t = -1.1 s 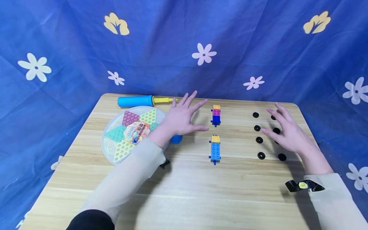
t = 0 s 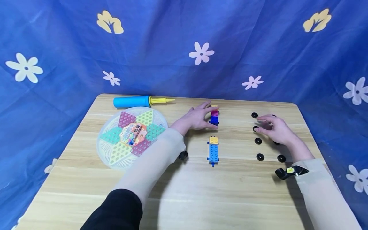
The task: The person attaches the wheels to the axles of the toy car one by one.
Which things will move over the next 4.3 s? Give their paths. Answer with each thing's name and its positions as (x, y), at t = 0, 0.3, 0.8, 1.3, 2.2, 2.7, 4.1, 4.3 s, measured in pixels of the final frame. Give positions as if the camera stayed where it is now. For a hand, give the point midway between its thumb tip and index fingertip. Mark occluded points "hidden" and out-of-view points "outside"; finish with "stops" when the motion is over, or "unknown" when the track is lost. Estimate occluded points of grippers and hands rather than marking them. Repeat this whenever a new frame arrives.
toy block car with yellow, pink and dark blue bricks: (214, 116) (214, 116) (214, 116) (214, 115) (213, 112) (210, 117) (203, 128) (203, 128)
black toy wheel: (256, 129) (256, 129) (256, 128) (258, 126) (249, 120) (238, 124) (216, 138) (214, 139)
right hand: (248, 124) (246, 126) (246, 128) (246, 125) (238, 121) (229, 126) (207, 140) (207, 140)

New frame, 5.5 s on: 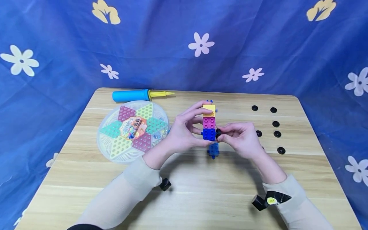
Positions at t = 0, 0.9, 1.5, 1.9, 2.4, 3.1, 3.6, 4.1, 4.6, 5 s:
toy block car with yellow, pink and dark blue bricks: (209, 123) (212, 127) (214, 131) (218, 126) (217, 122) (208, 119) (204, 121) stops
black toy wheel: (218, 133) (220, 136) (223, 141) (224, 139) (221, 136) (213, 132) (209, 134) stops
left hand: (203, 128) (205, 133) (206, 137) (203, 134) (203, 114) (202, 112) (198, 115) stops
right hand: (209, 135) (209, 137) (204, 140) (206, 136) (206, 134) (216, 126) (241, 107) (245, 105) (243, 106) (245, 104)

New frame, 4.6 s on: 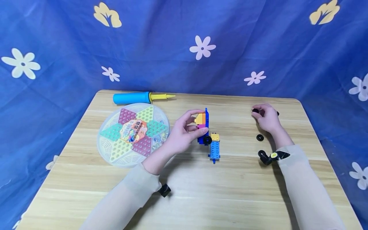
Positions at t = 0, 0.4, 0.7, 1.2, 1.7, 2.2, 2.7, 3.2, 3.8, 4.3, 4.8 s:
toy block car with yellow, pink and dark blue bricks: (202, 127) (204, 126) (205, 127) (206, 127) (207, 127) (210, 128) (212, 129) (212, 129) (211, 131) (211, 130) (208, 129)
black toy wheel: (208, 141) (209, 140) (210, 141) (211, 140) (212, 141) (214, 142) (216, 143) (216, 144) (216, 146) (216, 145) (206, 143)
black toy wheel: (256, 111) (258, 108) (257, 108) (257, 110) (252, 120) (240, 132) (227, 134) (224, 133) (222, 134) (224, 134) (222, 144)
left hand: (196, 121) (198, 120) (199, 120) (199, 120) (201, 121) (204, 122) (205, 123) (206, 124) (207, 126) (206, 124) (201, 128)
right hand: (244, 109) (246, 107) (245, 106) (241, 106) (231, 113) (219, 121) (207, 125) (205, 124) (205, 125) (206, 125) (210, 130)

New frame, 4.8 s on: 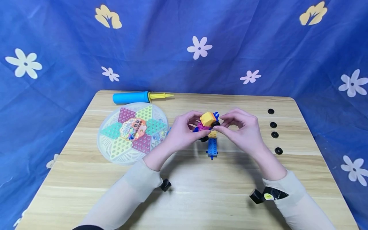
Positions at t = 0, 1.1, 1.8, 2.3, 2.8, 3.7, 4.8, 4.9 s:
toy block car with yellow, pink and dark blue bricks: (205, 125) (207, 129) (211, 118) (209, 117) (204, 116) (197, 116) stops
black toy wheel: (204, 138) hidden hidden hidden hidden (200, 105) (198, 107) (199, 108)
black toy wheel: (216, 125) hidden hidden hidden hidden (205, 123) (204, 125) (205, 126)
left hand: (199, 124) (199, 128) (189, 109) (193, 107) (193, 109) (186, 109) stops
right hand: (208, 125) (203, 131) (212, 124) (208, 126) (202, 130) (248, 112) (262, 122) (263, 121)

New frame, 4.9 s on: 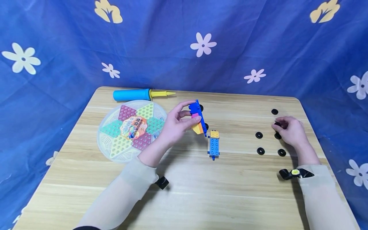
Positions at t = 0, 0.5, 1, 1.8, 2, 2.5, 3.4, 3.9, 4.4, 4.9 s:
toy block car with yellow, pink and dark blue bricks: (198, 118) (200, 119) (202, 121) (205, 122) (206, 122) (208, 123) (207, 124) (208, 125) (205, 123) (204, 123)
black toy wheel: (201, 108) (204, 109) (206, 109) (210, 111) (211, 111) (213, 112) hidden hidden hidden hidden
black toy wheel: (278, 125) (278, 115) (264, 113) (234, 126) (227, 128) (217, 133) (214, 135) (213, 136) (212, 134) (211, 134)
left hand: (188, 109) (191, 111) (194, 112) (198, 113) (200, 114) (201, 114) (202, 116) (202, 116) (199, 114) (198, 114)
right hand: (266, 122) (267, 113) (252, 113) (221, 127) (214, 130) (204, 135) (202, 138) (201, 141) (217, 127) (239, 111)

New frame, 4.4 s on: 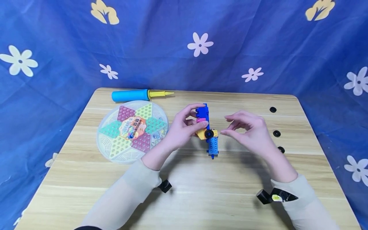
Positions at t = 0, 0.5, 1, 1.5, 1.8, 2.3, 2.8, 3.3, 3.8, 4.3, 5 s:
black toy wheel: (209, 134) (208, 134) (208, 135) (206, 137) (206, 138) (207, 138) (208, 139) stops
black toy wheel: (273, 110) (273, 110) (273, 110) (273, 110) (275, 111) (275, 110) (272, 102) (262, 101) (241, 102) (217, 114) (207, 121)
left hand: (197, 114) (196, 114) (196, 116) (195, 117) (195, 117) (195, 118) (196, 119) (198, 121) stops
right hand: (214, 127) (236, 110) (251, 102) (259, 106) (262, 107) (263, 109) (261, 101) (251, 96) (231, 100) (209, 113) (199, 121)

